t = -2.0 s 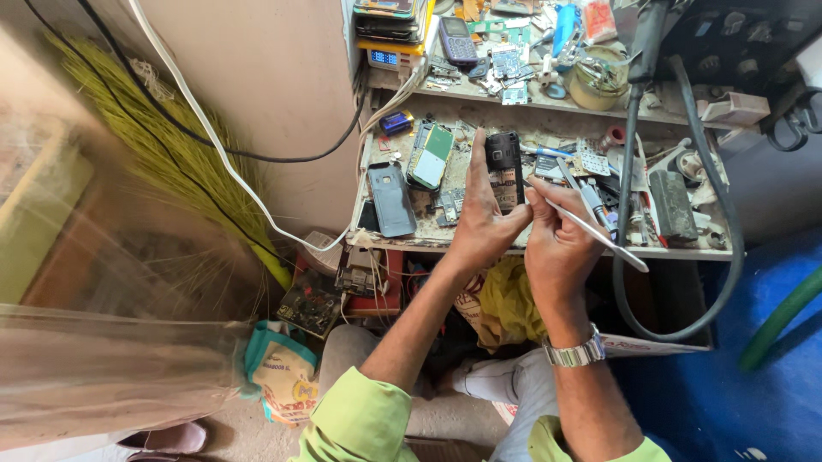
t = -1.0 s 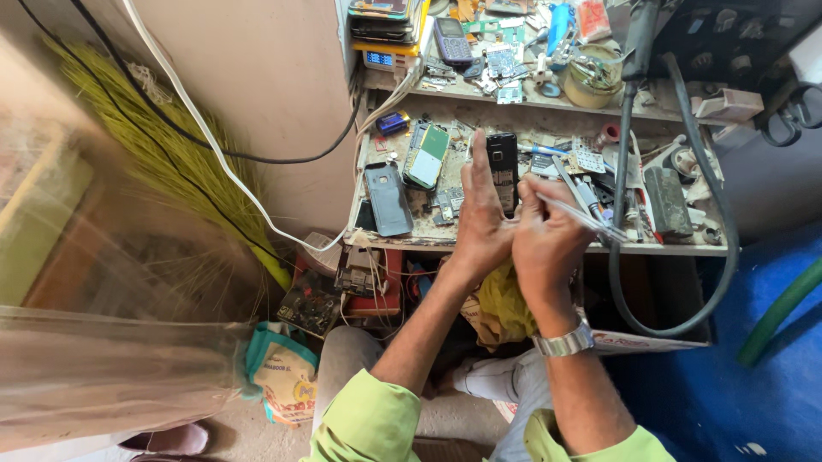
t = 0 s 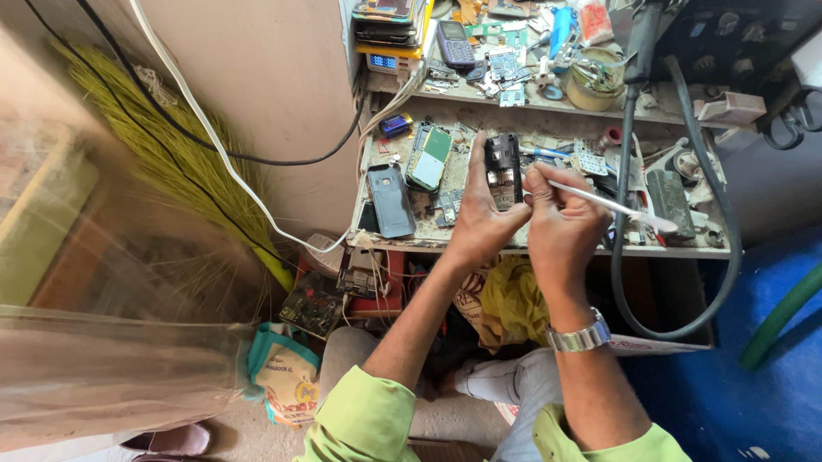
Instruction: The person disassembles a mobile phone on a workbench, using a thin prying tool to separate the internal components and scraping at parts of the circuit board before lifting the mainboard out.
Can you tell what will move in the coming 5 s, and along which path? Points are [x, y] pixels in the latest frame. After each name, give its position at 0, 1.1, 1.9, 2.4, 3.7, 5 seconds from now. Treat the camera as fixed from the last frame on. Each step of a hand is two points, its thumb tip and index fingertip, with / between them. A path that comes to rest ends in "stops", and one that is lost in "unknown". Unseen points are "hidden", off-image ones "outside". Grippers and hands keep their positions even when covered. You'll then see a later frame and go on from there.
thin metal prying tool: [601, 201] [585, 227] [577, 213] [597, 196] [642, 185] [642, 209]
mobile phone with blue circuit board: [503, 172] [505, 173] [505, 174] [504, 173] [520, 184] [536, 187]
black plastic phone housing frame: [503, 169] [505, 170] [505, 171] [503, 171] [520, 181] [538, 185]
left hand: [529, 203]/[476, 131] [525, 199]/[481, 133] [533, 203]/[477, 134] [519, 201]/[475, 134] [529, 219]/[502, 139] [534, 216]/[525, 148]
right hand: [529, 173]/[535, 168] [529, 183]/[536, 174] [522, 175]/[529, 166] [532, 165]/[538, 157] [573, 166]/[571, 158] [572, 178]/[576, 166]

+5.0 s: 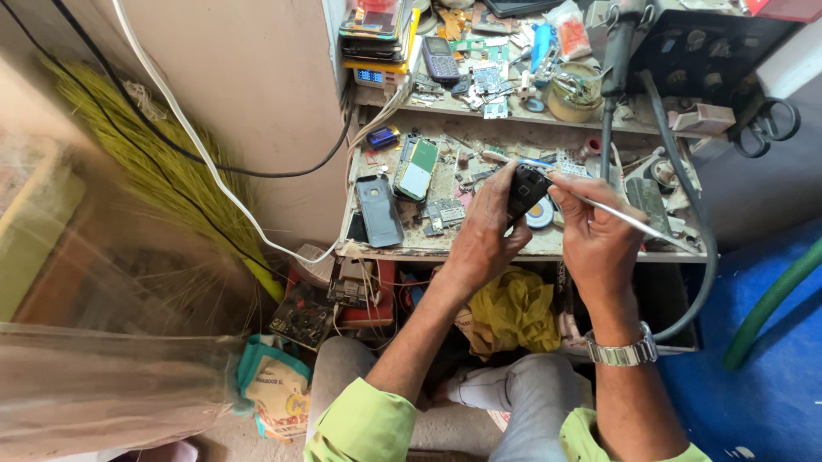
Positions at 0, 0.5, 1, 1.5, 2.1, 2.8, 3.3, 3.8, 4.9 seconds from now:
thin metal prying tool: [623, 217] [657, 200] [653, 208] [651, 199] [651, 173] [671, 200] [553, 254] [542, 253] [626, 217]
mobile phone with blue circuit board: [523, 196] [527, 199] [527, 199] [526, 197] [532, 199] [516, 189] [504, 188] [503, 187] [525, 185]
black plastic phone housing frame: [524, 194] [528, 196] [528, 197] [527, 195] [534, 197] [516, 187] [501, 185] [501, 185] [525, 185]
left hand: [522, 224]/[511, 159] [526, 225]/[515, 159] [528, 225]/[517, 160] [523, 227]/[513, 158] [527, 232]/[520, 161] [525, 213]/[502, 144] [509, 194]/[486, 150] [505, 194]/[484, 153] [543, 214]/[521, 164]
right hand: [556, 188]/[560, 176] [570, 182]/[572, 178] [567, 189]/[571, 183] [566, 181]/[568, 178] [585, 175]/[582, 174] [599, 174]/[587, 168] [516, 221]/[514, 203] [513, 218]/[515, 202] [570, 180]/[558, 167]

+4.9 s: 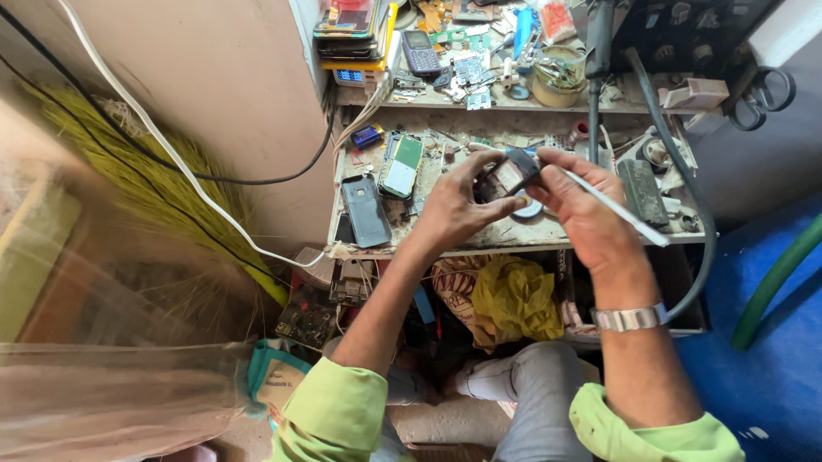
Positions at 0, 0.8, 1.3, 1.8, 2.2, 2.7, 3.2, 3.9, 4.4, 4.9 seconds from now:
thin metal prying tool: [609, 203] [607, 184] [593, 186] [606, 163] [602, 155] [592, 162] [588, 178] [581, 173] [577, 210] [547, 213]
mobile phone with blue circuit board: [506, 177] [479, 189] [478, 189] [483, 188] [484, 189] [480, 193] [478, 198] [473, 204] [469, 205] [470, 211]
black plastic phone housing frame: [506, 177] [478, 187] [477, 186] [481, 185] [483, 187] [479, 191] [476, 195] [470, 201] [466, 204] [468, 209]
left hand: [525, 205]/[501, 156] [507, 187]/[489, 146] [507, 191]/[487, 146] [510, 198]/[491, 152] [508, 197]/[491, 154] [497, 185]/[481, 149] [495, 170]/[481, 151] [491, 166]/[476, 160] [483, 162]/[469, 163] [485, 165]/[461, 162]
right hand: [550, 169]/[538, 156] [544, 163]/[534, 154] [519, 163]/[522, 161] [524, 158]/[523, 159] [519, 159]/[519, 166] [530, 154]/[520, 160] [512, 163]/[506, 175] [510, 172]/[503, 179] [507, 198]/[502, 200] [486, 202]/[490, 208]

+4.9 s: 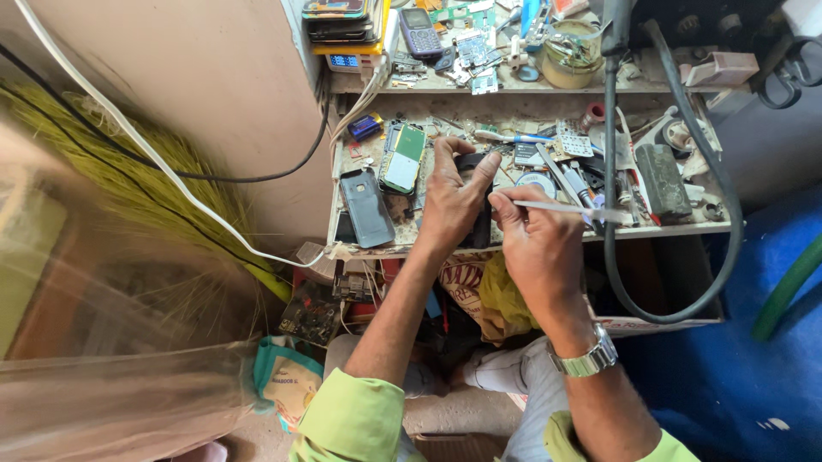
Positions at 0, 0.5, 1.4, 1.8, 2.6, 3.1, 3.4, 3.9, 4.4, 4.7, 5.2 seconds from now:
thin metal prying tool: [565, 208] [583, 193] [581, 176] [563, 180] [591, 188] [540, 204] [557, 190] [561, 201] [585, 189] [596, 189] [577, 176]
left hand: [495, 156]/[469, 152] [491, 155]/[465, 155] [493, 157]/[460, 154] [503, 148]/[469, 143] [488, 141]/[466, 143] [499, 147]/[472, 145] [497, 150]/[467, 147] [495, 148]/[465, 144] [488, 141]/[464, 145] [475, 138]/[458, 144] [474, 138]/[455, 145]
right hand: [497, 197]/[501, 202] [505, 191]/[503, 197] [501, 187]/[503, 192] [498, 180]/[509, 184] [516, 178]/[512, 182] [496, 184]/[505, 190] [500, 182]/[509, 186] [497, 193]/[507, 200] [521, 186]/[512, 188] [525, 186]/[523, 182] [502, 173]/[501, 178]

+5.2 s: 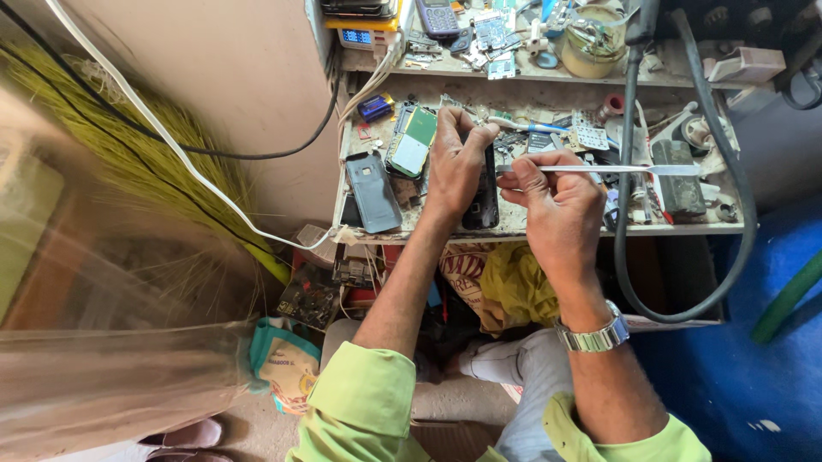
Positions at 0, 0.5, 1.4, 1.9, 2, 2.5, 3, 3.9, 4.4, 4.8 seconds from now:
thin metal prying tool: [596, 168] [565, 177] [598, 160] [600, 157] [597, 158] [601, 182] [584, 181] [506, 238] [508, 230] [595, 220]
mobile phone with blue circuit board: [484, 187] [492, 193] [491, 195] [493, 195] [491, 195] [491, 196] [489, 194] [489, 183] [498, 177] [555, 165]
black plastic phone housing frame: [482, 186] [489, 192] [489, 194] [490, 193] [488, 194] [489, 195] [486, 193] [483, 185] [483, 178] [479, 152]
left hand: [488, 125]/[468, 131] [504, 133]/[478, 133] [504, 132]/[481, 132] [500, 130]/[482, 131] [500, 128]/[480, 130] [501, 129]/[479, 131] [495, 128]/[476, 131] [489, 121]/[470, 108] [487, 116]/[476, 99] [466, 81]/[458, 93]
right hand: [518, 161]/[515, 167] [508, 169]/[519, 174] [526, 165]/[525, 167] [530, 165]/[528, 171] [530, 163]/[527, 170] [524, 184]/[524, 192] [529, 184]/[524, 190] [505, 210]/[504, 196] [514, 205]/[517, 195] [589, 195]/[591, 187]

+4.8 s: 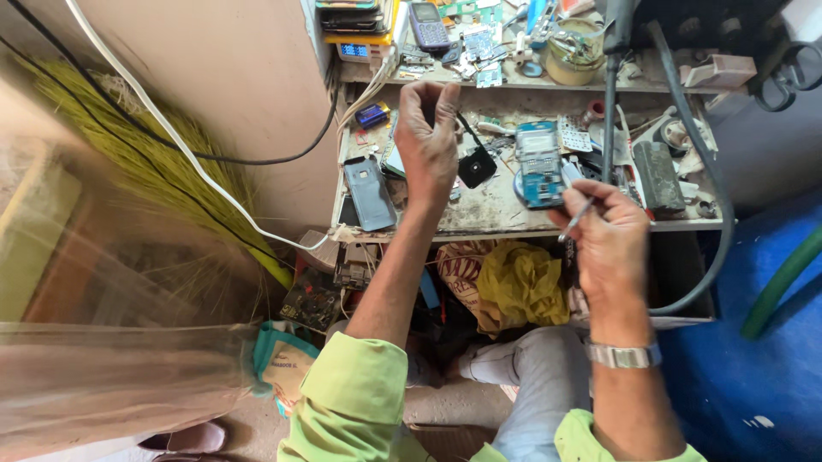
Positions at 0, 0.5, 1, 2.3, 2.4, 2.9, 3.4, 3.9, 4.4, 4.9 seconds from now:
thin metal prying tool: [578, 216] [662, 221] [613, 212] [575, 189] [556, 190] [541, 193] [540, 191] stops
mobile phone with blue circuit board: [539, 164] [621, 162] [545, 168] [465, 205] stops
black plastic phone housing frame: [467, 153] hidden hidden [530, 142] stops
left hand: [454, 88]/[447, 99] [552, 147]/[577, 133] [533, 138]/[504, 107] [469, 210]/[459, 188] [469, 210]/[460, 185] [472, 213]/[467, 186] stops
right hand: [571, 192]/[574, 185] [652, 197]/[658, 189] [593, 184]/[591, 176] [511, 184]/[511, 178] [501, 184]/[499, 180] [488, 189]/[491, 182] [494, 185]/[493, 184] stops

